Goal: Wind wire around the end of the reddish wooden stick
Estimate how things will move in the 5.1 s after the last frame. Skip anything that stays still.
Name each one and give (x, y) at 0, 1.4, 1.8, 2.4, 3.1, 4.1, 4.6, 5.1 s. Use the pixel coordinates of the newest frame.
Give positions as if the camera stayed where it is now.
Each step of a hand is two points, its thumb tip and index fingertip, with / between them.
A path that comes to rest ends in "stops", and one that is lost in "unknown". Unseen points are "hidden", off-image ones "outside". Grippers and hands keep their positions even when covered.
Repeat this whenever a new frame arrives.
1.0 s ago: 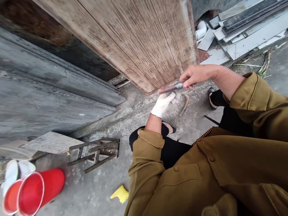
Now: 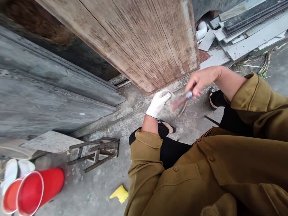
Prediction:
straight reddish wooden stick with wire coil: (189, 95) hidden hidden (192, 102) (179, 76) (185, 84) (181, 83) (188, 92)
left hand: (174, 94)/(173, 99) (185, 103)/(183, 106) (177, 93)/(176, 97) (180, 99)/(179, 102) (187, 100)/(185, 104) (187, 107)/(184, 111) (179, 90)/(177, 96) (186, 104)/(184, 109)

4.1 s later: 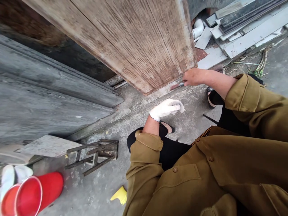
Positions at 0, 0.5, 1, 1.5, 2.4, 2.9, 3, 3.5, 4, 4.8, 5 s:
straight reddish wooden stick with wire coil: (182, 84) (178, 83) (185, 91) (175, 73) (178, 100) (181, 89) (189, 103) (166, 63) (166, 76) (182, 101) (172, 65)
curved brown stick wrapped with wire: (181, 108) (179, 107) (182, 108) (181, 109) (178, 109) (179, 110) (178, 107) (173, 98) (172, 103) (167, 109) (166, 107)
left hand: (184, 107)/(182, 111) (176, 90)/(174, 96) (183, 104)/(181, 109) unknown
right hand: (186, 86)/(188, 85) (182, 88)/(185, 90) (189, 93)/(190, 92) (179, 79)/(179, 83) (183, 99)/(185, 101) (185, 91)/(187, 91) (191, 99)/(193, 100) (170, 70)/(171, 72) (168, 78)/(169, 82) (187, 97)/(189, 99) (172, 71)/(175, 76)

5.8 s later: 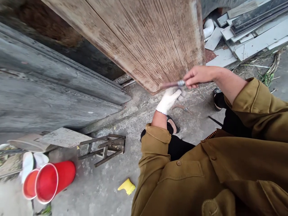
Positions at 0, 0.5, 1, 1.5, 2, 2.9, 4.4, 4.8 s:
straight reddish wooden stick with wire coil: (181, 83) (189, 84) (181, 66) (191, 101) (190, 80) (195, 103) (192, 106) (186, 68)
left hand: (185, 91)/(184, 95) (185, 97)/(185, 101) (187, 95)/(187, 99) (182, 91)/(181, 94) (185, 92)/(183, 97) (186, 96)/(184, 98) (184, 95)/(182, 97) (189, 94)/(186, 98)
right hand: (185, 89)/(188, 90) (193, 87)/(194, 87) (185, 70)/(185, 72) (196, 98)/(195, 100) (195, 83)/(194, 81) (199, 101)/(200, 101) (197, 102)/(199, 103) (189, 71)/(189, 71)

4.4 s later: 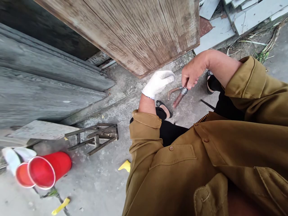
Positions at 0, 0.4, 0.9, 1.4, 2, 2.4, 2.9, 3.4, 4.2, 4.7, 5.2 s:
straight reddish wooden stick with wire coil: (184, 91) (176, 41) (180, 87) (172, 52) (179, 81) (174, 46) (173, 54) (184, 86) (178, 51) (174, 45) (182, 90)
curved brown stick wrapped with wire: (175, 90) (175, 89) (172, 91) (175, 89) (174, 89) (174, 92) (175, 93) (174, 92) (179, 91) (174, 99) (181, 96)
left hand: (174, 77)/(173, 80) (180, 76)/(177, 81) (171, 75)/(169, 78) (179, 77)/(179, 82) (176, 76)/(176, 79) (180, 80)/(177, 84) (179, 72)/(178, 77) (181, 81)/(178, 83) (176, 87)/(173, 92) (170, 74)/(169, 79) (170, 75)/(168, 80)
right hand: (189, 86)/(191, 87) (180, 46)/(180, 47) (185, 86)/(186, 87) (177, 60)/(180, 60) (185, 81)/(188, 83) (178, 53)/(179, 50) (180, 58)/(179, 61) (190, 84)/(190, 86) (184, 56)/(185, 53) (180, 51)/(177, 54) (188, 88)/(189, 89)

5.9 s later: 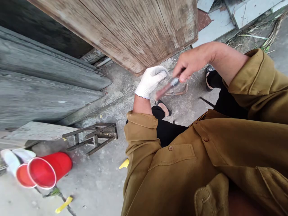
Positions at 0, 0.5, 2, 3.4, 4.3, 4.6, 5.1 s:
straight reddish wooden stick with wire coil: (175, 82) (176, 56) (173, 31) hidden (172, 59) (170, 62) (170, 64)
curved brown stick wrapped with wire: (176, 94) (179, 94) (174, 93) (175, 90) (175, 83) (176, 86) (168, 77)
left hand: (168, 72)/(166, 76) (174, 75)/(172, 81) (178, 74)/(175, 81) (179, 72)/(176, 78) (166, 57)/(164, 62) (163, 55)/(159, 60) (172, 63)/(168, 70)
right hand: (181, 82)/(180, 84) (182, 59)/(182, 56) (178, 38)/(178, 41) unknown

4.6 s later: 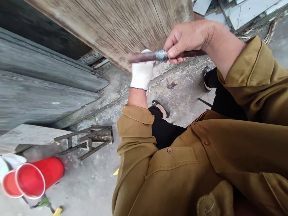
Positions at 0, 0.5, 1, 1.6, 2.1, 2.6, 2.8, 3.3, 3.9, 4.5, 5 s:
straight reddish wooden stick with wire coil: (162, 55) (162, 58) (176, 76) (180, 79) (162, 50) (147, 28) (145, 13) outside outside outside (151, 39)
curved brown stick wrapped with wire: (172, 85) (163, 75) (178, 88) (170, 83) (173, 85) (175, 76) (167, 71) (164, 77) (170, 82) (162, 82) (164, 77)
left hand: (157, 51)/(153, 57) (167, 60)/(163, 68) (172, 69)/(169, 72) (171, 71)/(169, 74) (172, 78)/(172, 71) (183, 79)/(174, 64) (180, 75)/(168, 64) (156, 69)/(154, 63) (164, 75)/(161, 66) (151, 72)/(149, 76) (153, 64)/(160, 63)
right hand: (170, 62)/(170, 66) (167, 64)/(170, 66) (182, 76)/(184, 78) (184, 74)/(184, 74) (168, 54)/(167, 61) (156, 34)/(154, 50) (152, 15)/(151, 36) outside outside/(141, 9) outside/(163, 7) (154, 47)/(159, 51)

